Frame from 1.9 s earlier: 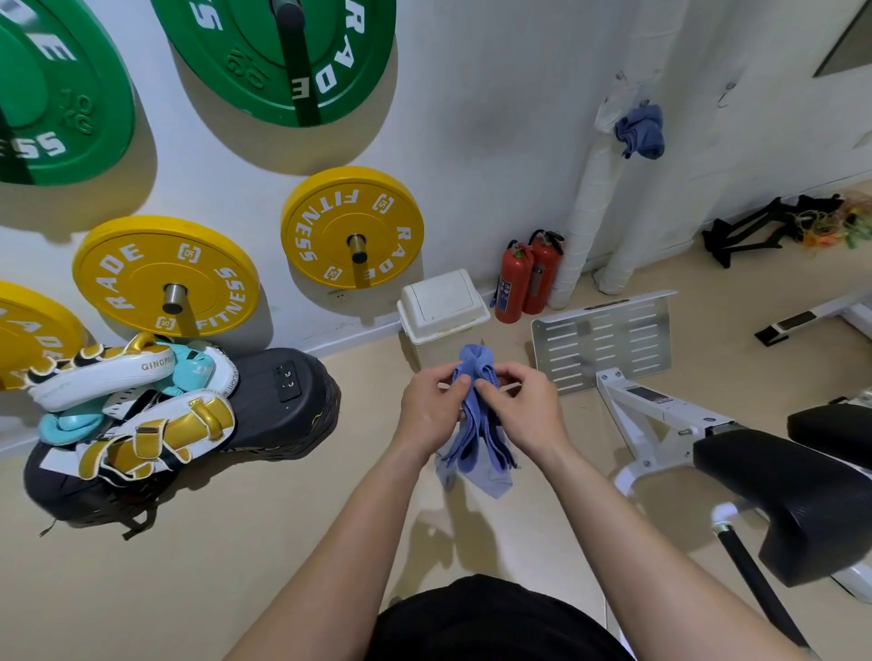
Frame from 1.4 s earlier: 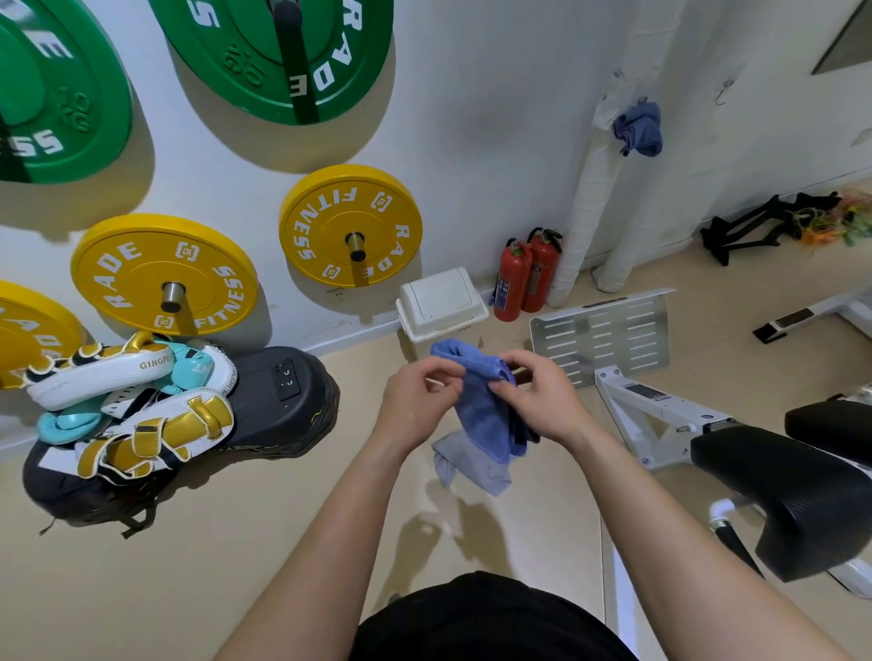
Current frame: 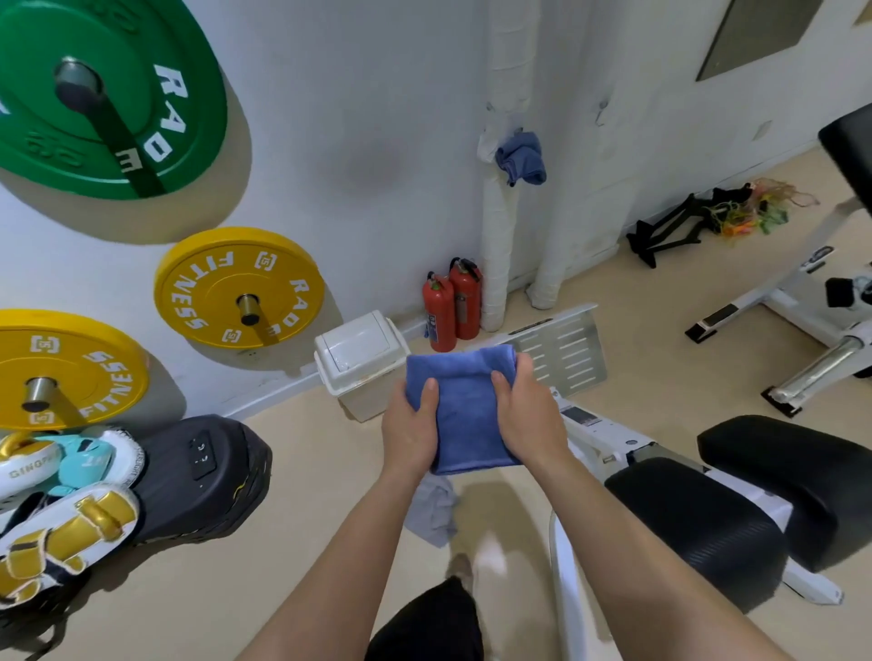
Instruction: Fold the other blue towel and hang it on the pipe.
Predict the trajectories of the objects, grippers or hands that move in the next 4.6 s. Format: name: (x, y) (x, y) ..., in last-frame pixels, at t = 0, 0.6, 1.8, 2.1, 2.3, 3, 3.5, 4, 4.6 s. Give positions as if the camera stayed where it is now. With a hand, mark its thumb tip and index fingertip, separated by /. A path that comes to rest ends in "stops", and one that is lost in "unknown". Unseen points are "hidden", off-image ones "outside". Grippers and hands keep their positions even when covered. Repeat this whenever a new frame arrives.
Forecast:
blue towel: (466, 409) (532, 215) (602, 120) (600, 134) (601, 129) (607, 132) (609, 129) (604, 131) (609, 124)
left hand: (432, 377)/(428, 384) (510, 188)/(493, 205) (590, 112)/(582, 116) (588, 126)/(585, 126) (588, 126)/(579, 123) (596, 115)/(592, 121) (602, 118)/(601, 116) (604, 135)/(599, 119) (603, 129)/(600, 117)
right hand: (499, 368)/(504, 363) (559, 183)/(564, 187) (613, 109)/(619, 107) (607, 125)/(611, 123) (612, 120)/(620, 104) (603, 113)/(606, 122) (609, 116)/(606, 116) (604, 141)/(605, 120) (606, 131)/(613, 109)

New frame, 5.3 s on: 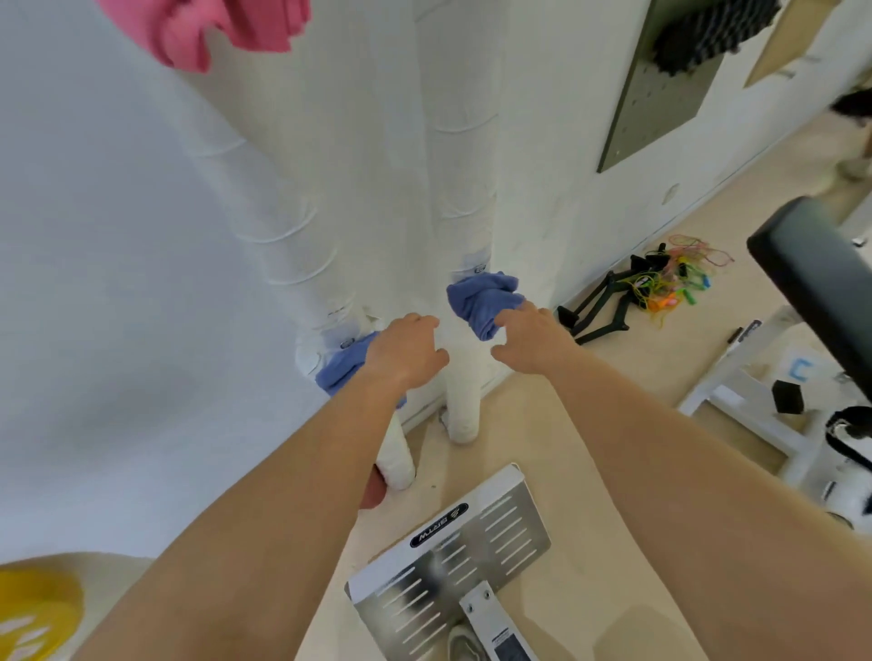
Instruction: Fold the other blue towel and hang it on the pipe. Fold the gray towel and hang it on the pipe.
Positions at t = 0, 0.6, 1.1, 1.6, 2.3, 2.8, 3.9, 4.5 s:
left hand: (442, 347)/(433, 316) outside outside outside outside outside outside unknown
right hand: (493, 347)/(499, 324) outside outside outside outside outside outside unknown

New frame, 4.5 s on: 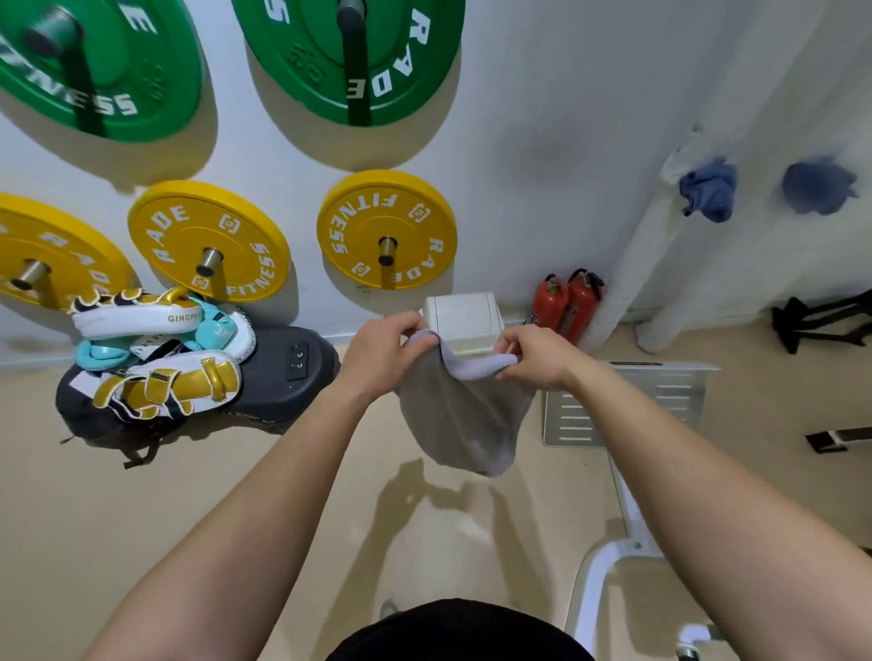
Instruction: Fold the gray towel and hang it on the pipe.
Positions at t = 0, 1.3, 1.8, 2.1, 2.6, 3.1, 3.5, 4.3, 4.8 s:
gray towel: (463, 409) (470, 389) (428, 422) (449, 393) (458, 372) (436, 426) (453, 396) (457, 385) (477, 429)
left hand: (433, 333)/(423, 347) (449, 347)/(453, 343) (453, 357)/(453, 356) (394, 363)/(408, 363) (352, 381)/(365, 377) (428, 354)/(440, 355) (403, 381)/(418, 377) (347, 369)/(355, 375) (443, 392)/(444, 392)
right hand: (493, 379)/(496, 366) (501, 368)/(485, 353) (448, 341)/(453, 342) (469, 291)/(471, 297) (548, 292)/(548, 300) (437, 365)/(432, 362) (461, 338)/(463, 346) (537, 317)/(535, 323) (488, 386)/(500, 388)

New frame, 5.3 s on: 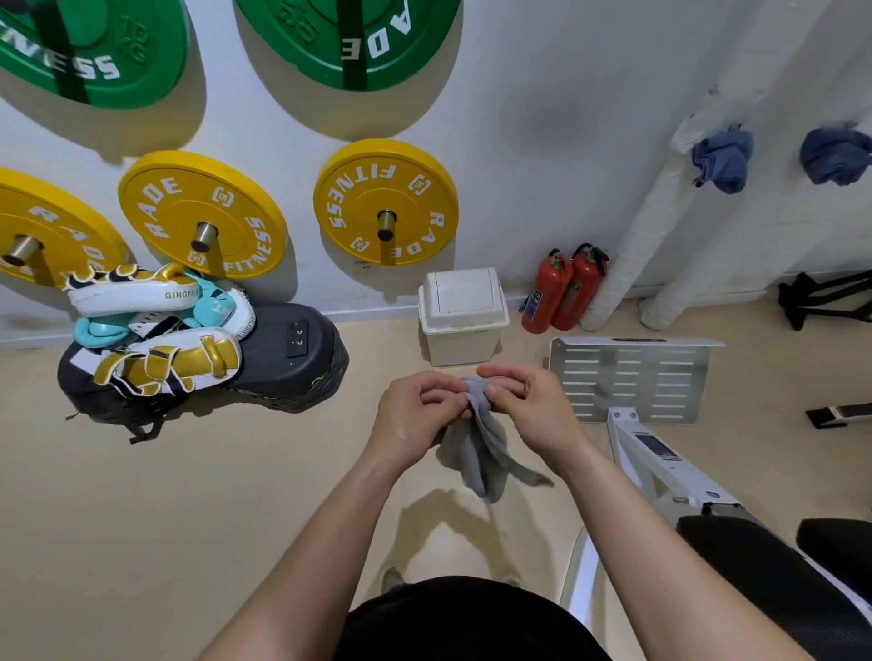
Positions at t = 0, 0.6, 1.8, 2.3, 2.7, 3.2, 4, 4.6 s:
gray towel: (478, 443) (458, 459) (475, 370) (480, 378) (451, 354) (448, 346) (467, 384) (467, 401)
left hand: (459, 402)/(467, 394) (467, 394)/(467, 394) (381, 417)/(386, 414) (370, 390)/(375, 389) (358, 305)/(359, 306) (350, 295)/(354, 298) (467, 344)/(456, 352) (465, 367)/(474, 357)
right hand: (487, 390)/(479, 374) (475, 391)/(469, 384) (539, 270)/(537, 277) (563, 286)/(556, 290) (573, 316)/(569, 319) (569, 282)/(564, 285) (481, 346)/(480, 345) (469, 363)/(467, 355)

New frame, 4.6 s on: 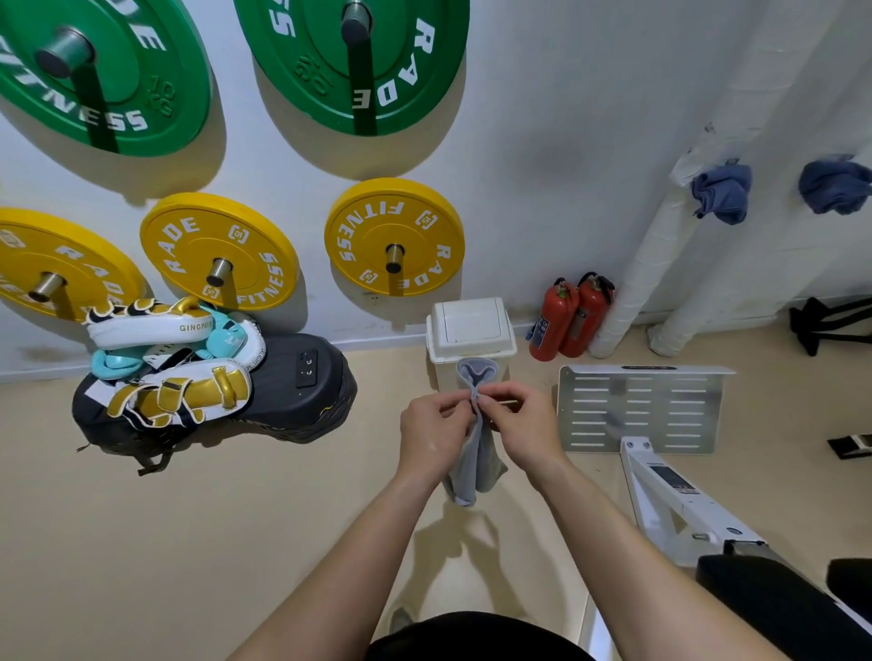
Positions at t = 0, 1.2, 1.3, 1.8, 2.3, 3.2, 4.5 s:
gray towel: (476, 439) (452, 426) (444, 423) (465, 406) (469, 423) (466, 391) (464, 397)
left hand: (473, 404)/(482, 394) (404, 368)/(424, 375) (398, 360)/(424, 368) (456, 372)/(450, 369) (462, 382)/(453, 363) (413, 343)/(409, 335) (402, 393)/(403, 402)
right hand: (477, 399)/(475, 392) (506, 393)/(501, 392) (504, 391)/(498, 390) (527, 382)/(517, 370) (455, 356)/(469, 365) (549, 419)/(565, 400) (461, 381)/(458, 367)

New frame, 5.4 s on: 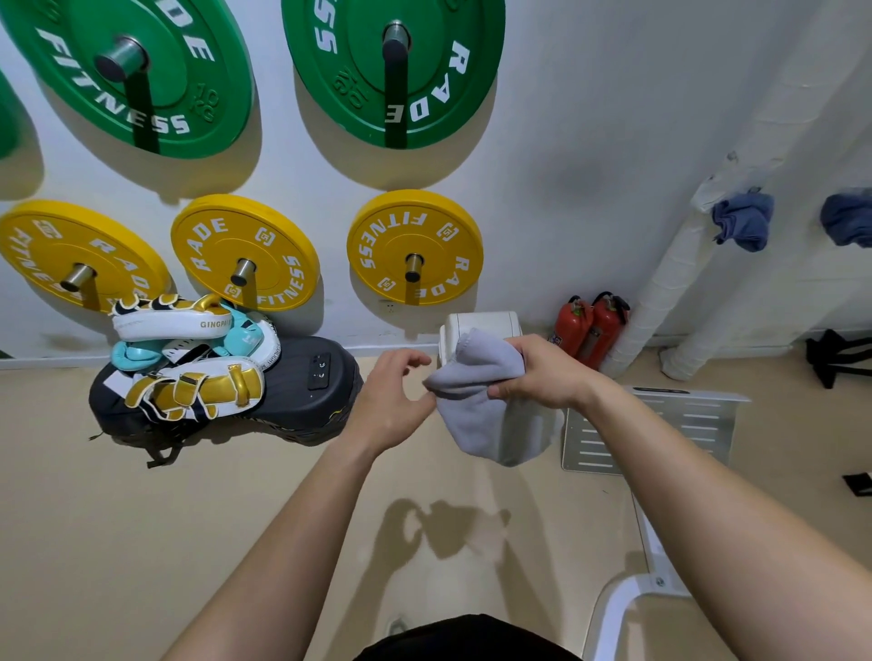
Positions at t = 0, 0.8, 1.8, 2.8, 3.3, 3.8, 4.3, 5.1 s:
gray towel: (488, 402) (464, 424) (466, 383) (498, 412) (531, 416) (628, 385) (679, 285) outside
left hand: (433, 393)/(429, 362) (477, 400)/(468, 378) (426, 285)/(419, 301) (472, 376)/(460, 375) (528, 378)/(528, 377) (592, 370)/(593, 347) (670, 263)/(641, 261) outside
right hand: (488, 394)/(485, 376) (493, 366)/(492, 371) (526, 454)/(515, 438) (534, 373)/(534, 379) (536, 374)/(533, 378) (617, 378)/(616, 350) (691, 267)/(681, 257) outside

